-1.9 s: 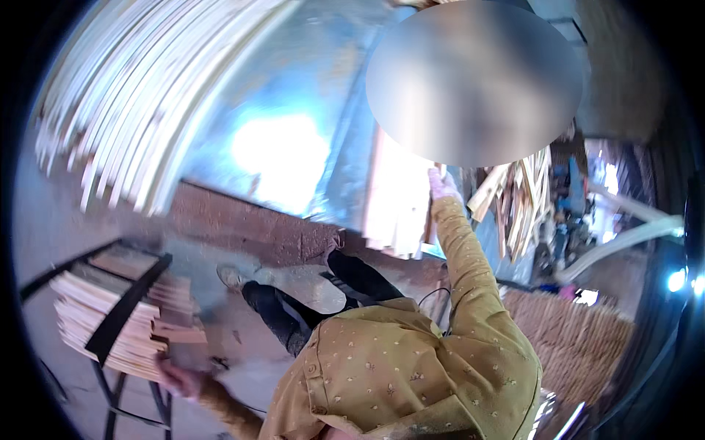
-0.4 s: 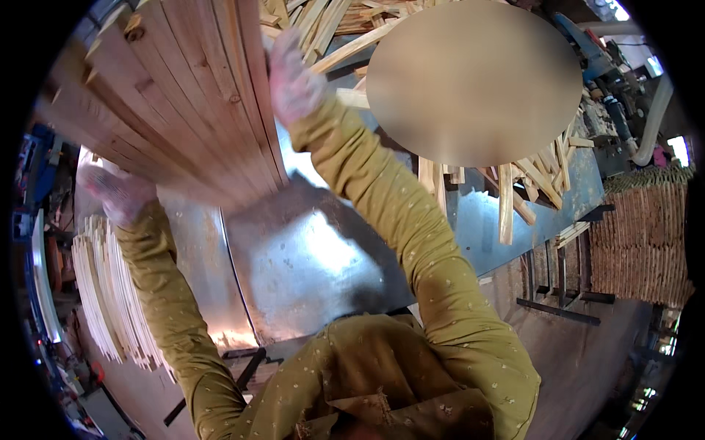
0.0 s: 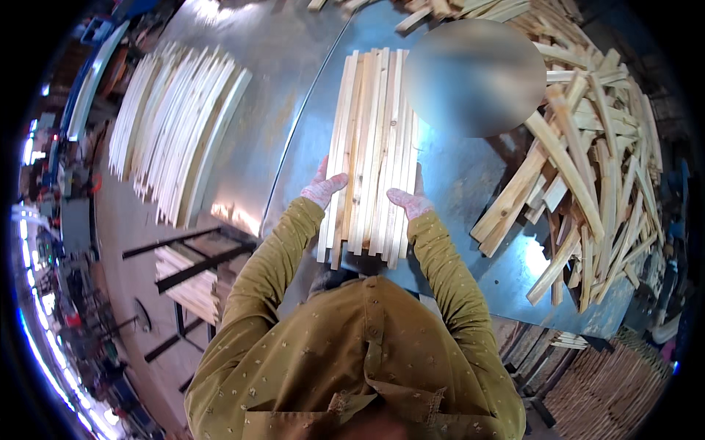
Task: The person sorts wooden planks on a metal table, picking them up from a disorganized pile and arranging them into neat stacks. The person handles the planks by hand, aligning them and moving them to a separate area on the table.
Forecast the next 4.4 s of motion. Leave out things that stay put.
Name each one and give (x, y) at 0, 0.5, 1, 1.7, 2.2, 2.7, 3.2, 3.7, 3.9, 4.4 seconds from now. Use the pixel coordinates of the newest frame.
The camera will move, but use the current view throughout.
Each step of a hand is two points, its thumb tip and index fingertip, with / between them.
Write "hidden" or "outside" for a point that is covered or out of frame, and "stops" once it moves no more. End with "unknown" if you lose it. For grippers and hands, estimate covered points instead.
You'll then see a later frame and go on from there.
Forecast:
bundle of aligned wooden planks: (371, 154) (294, 153) (163, 119) stops
thin pale wooden plank: hidden hidden hidden (163, 110) (121, 254) (188, 299) (195, 299) (194, 301) (188, 293) hidden
left hand: (342, 171)/(332, 160) (265, 174)/(259, 155) (136, 129)/(144, 126) (134, 174)/(125, 158) (136, 284)/(145, 272) (211, 318)/(210, 314) (212, 311)/(216, 311) (210, 313)/(216, 311) (206, 303)/(212, 298) (138, 268)/(140, 262)
right hand: (389, 194)/(415, 166) (318, 192)/(346, 149) (164, 132)/(187, 104) (140, 145)/(171, 126) (171, 205)/(175, 191) (199, 289)/(198, 280) (210, 287)/(210, 276) (225, 293)/(226, 282) (218, 292)/(218, 282) (186, 219)/(178, 206)

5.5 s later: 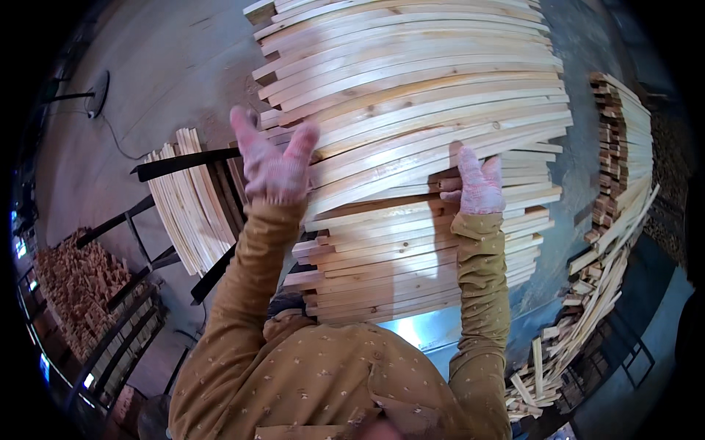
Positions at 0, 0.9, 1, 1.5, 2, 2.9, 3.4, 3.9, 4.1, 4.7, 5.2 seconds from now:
bundle of aligned wooden planks: (424, 134) (499, 173) stops
curved yellowish wooden plank: hidden (482, 430) (482, 423) (467, 436) (457, 419) (455, 398) (463, 419) stops
curved light wooden plank: hidden hidden hidden hidden (446, 415) (455, 333) (465, 319) stops
tan wooden plank: hidden (466, 417) (466, 417) (466, 417) (466, 417) (469, 412) (474, 413) (481, 428) (477, 414) (469, 429) hidden
long pale wooden plank: hidden hidden hidden hidden hidden hidden (531, 396) (531, 396) (533, 400) (533, 402) (464, 399)
curved blond wooden plank: hidden hidden hidden hidden hidden hidden (523, 396) (523, 396) (523, 396) (531, 400) (476, 394)
curved golden wooden plank: hidden hidden hidden hidden hidden hidden (528, 386) (528, 386) (528, 386) (530, 392) (452, 386)
left hand: (315, 132)/(245, 111) (443, 347)/(462, 330) (426, 395)/(446, 384) (457, 410)/(454, 401) (447, 399)/(448, 390) (441, 376)/(439, 365) (426, 397)/(442, 387) (543, 371)/(549, 359) (525, 364)/(540, 360) (511, 384)/(529, 374) (450, 387)/(445, 377)
right hand: (469, 149)/(472, 142) (466, 428)/(475, 432) (464, 428)/(472, 431) (456, 421)/(463, 421) (434, 429)/(443, 430) (453, 399)/(464, 407) (444, 403)/(461, 405) (470, 423)/(480, 430) (461, 417)/(475, 421) (469, 425)/(477, 431) (454, 392)/(459, 382)

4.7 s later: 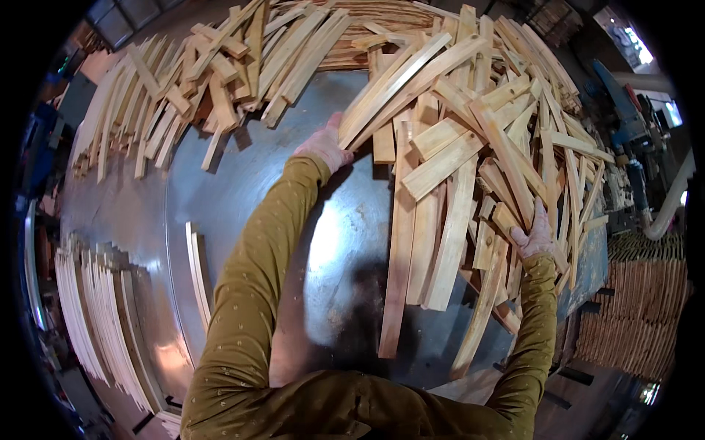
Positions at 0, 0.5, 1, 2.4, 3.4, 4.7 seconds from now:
curved yellowish wooden plank: (196, 277) (196, 277) (196, 277) hidden hidden (236, 356)
curved light wooden plank: (203, 275) (203, 275) (203, 275) hidden hidden (246, 337)
long pale wooden plank: (377, 86) (293, 321) (252, 330) (164, 435) outside hidden
curved blond wooden plank: (391, 88) (280, 295) (305, 291) (256, 318) hidden (250, 343)
curved golden wooden plank: (416, 88) (296, 324) (312, 313) (296, 326) hidden (271, 355)
left hand: (359, 163)/(342, 121) (289, 330)/(303, 321) (261, 324)/(258, 322) outside/(180, 437) outside (275, 397)/(262, 391)
right hand: (512, 226)/(541, 198) (293, 328)/(314, 299) (329, 347)/(346, 324) (272, 357)/(275, 326) (283, 363)/(288, 356) (287, 372)/(276, 360)

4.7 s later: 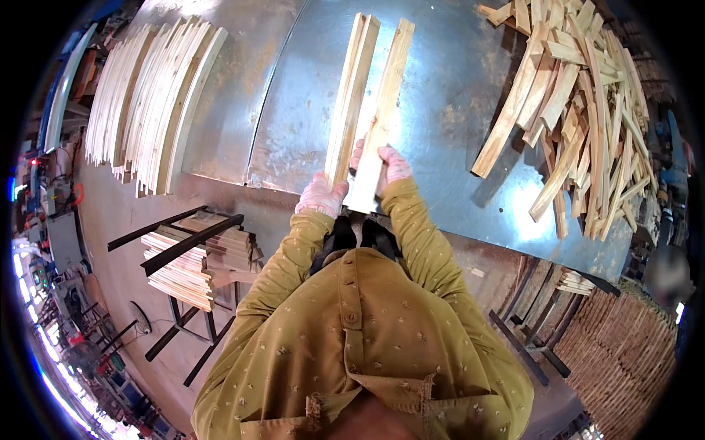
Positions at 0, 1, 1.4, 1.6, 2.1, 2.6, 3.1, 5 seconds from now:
curved golden wooden plank: (382, 115) (462, 111) (471, 103) (471, 97) (441, 104) (322, 127) (223, 111) (223, 111)
flat pinkish wooden plank: hidden hidden (539, 89) (530, 93) (489, 107) (477, 88) (485, 151) (329, 93)
flat pale wooden plank: hidden hidden hidden hidden (519, 107) (503, 109) (512, 168) (339, 94)
left hand: (343, 183)/(323, 180) (380, 164)/(370, 149) (423, 138)/(437, 159) (435, 163)/(431, 161) (419, 203)/(420, 190) (270, 163)/(255, 147) (279, 137)/(261, 122) (315, 173)/(300, 164)
right hand: (379, 151)/(367, 140) (410, 160)/(416, 147) (511, 111)/(549, 129) (502, 119)/(523, 119) (440, 154)/(454, 132) (443, 132)/(475, 100) (458, 187)/(466, 154) (323, 130)/(349, 99)

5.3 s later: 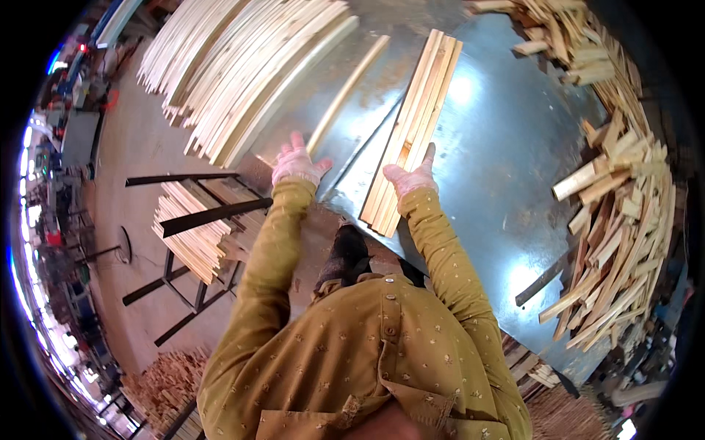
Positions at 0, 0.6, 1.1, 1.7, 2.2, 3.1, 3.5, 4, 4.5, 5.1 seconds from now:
curved yellowish wooden plank: (419, 134) (301, 93) (301, 93) hidden hidden hidden hidden hidden hidden hidden
curved light wooden plank: (425, 136) (307, 97) (307, 97) hidden hidden hidden hidden hidden hidden hidden
curved blond wooden plank: (432, 139) (314, 101) (314, 101) hidden hidden hidden hidden hidden hidden hidden
curved golden wooden plank: (334, 108) (208, 109) (204, 200) (164, 258) (181, 238) hidden hidden hidden hidden hidden
flat pinkish wooden plank: (405, 130) (293, 86) hidden hidden hidden hidden hidden hidden hidden hidden
flat pale wooden plank: (412, 132) (299, 89) hidden hidden hidden hidden hidden hidden hidden hidden
whitish wooden plank: hidden hidden hidden hidden hidden (612, 256) (567, 217) (518, 235) (438, 239) (452, 227)
curved pinkish wooden plank: hidden hidden hidden hidden hidden (622, 284) (592, 317) (580, 270) (502, 220) (470, 232)
curved orange-toned wooden plank: hidden hidden hidden hidden hidden (593, 274) (573, 298) (544, 252) (542, 258) (546, 255)
left hand: (330, 149)/(307, 128) (227, 177)/(230, 164) (201, 214)/(220, 193) (184, 270)/(182, 271) (183, 250)/(182, 248) (536, 330)/(538, 315) (565, 257)/(562, 253) (524, 272)/(520, 274) (447, 228)/(447, 227) (464, 218)/(456, 215)
right hand: (387, 168)/(429, 150) (309, 148)/(333, 134) (355, 202)/(362, 179) (266, 265)/(265, 246) (277, 268)/(280, 250) (591, 287)/(612, 283) (575, 273)/(593, 259) (552, 297)/(570, 275) (506, 254)/(515, 233) (531, 273)/(553, 251)

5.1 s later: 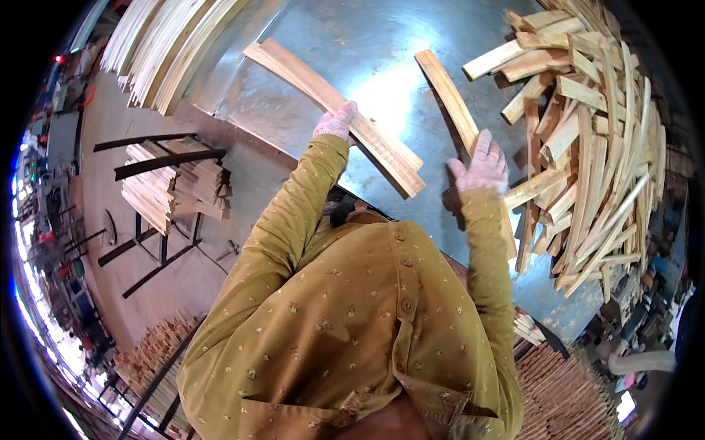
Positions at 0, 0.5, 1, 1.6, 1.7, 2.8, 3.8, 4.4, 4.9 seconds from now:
whitish wooden plank: (331, 113) (346, 107) (314, 37) (302, 68) (302, 68) (307, 44) (444, 68) stops
curved pinkish wooden plank: (342, 110) (354, 114) (315, 46) (305, 76) (305, 76) (311, 51) (447, 76) stops
curved orange-toned wooden plank: (471, 141) (348, 120) (314, 55) (305, 92) (305, 92) (317, 57) (449, 84) stops
pair of wooden planks: hidden hidden (607, 158) (468, 113) (460, 108) (328, 60) (453, 91) stops
curved brownish wooden plank: hidden hidden hidden hidden hidden hidden (586, 94) outside outside
long curved white-edged plank: hidden hidden hidden hidden hidden hidden (598, 80) (633, 127) hidden
wide tan wooden plank: hidden hidden hidden hidden hidden hidden (544, 133) (544, 133) (565, 195)
left hand: (348, 105)/(347, 108) (341, 90)/(346, 97) (303, 99)/(271, 75) (445, 142)/(445, 138) (441, 149)/(440, 138) (293, 151)/(265, 110) (542, 166)/(532, 142) outside (539, 103)/(535, 98)
right hand: (454, 163)/(478, 134) (522, 139)/(544, 138) (583, 183)/(600, 171) (447, 117)/(446, 101) (442, 116)/(443, 100) (493, 107)/(505, 104) (602, 152)/(615, 145) (580, 172)/(584, 168) (544, 163)/(581, 138)

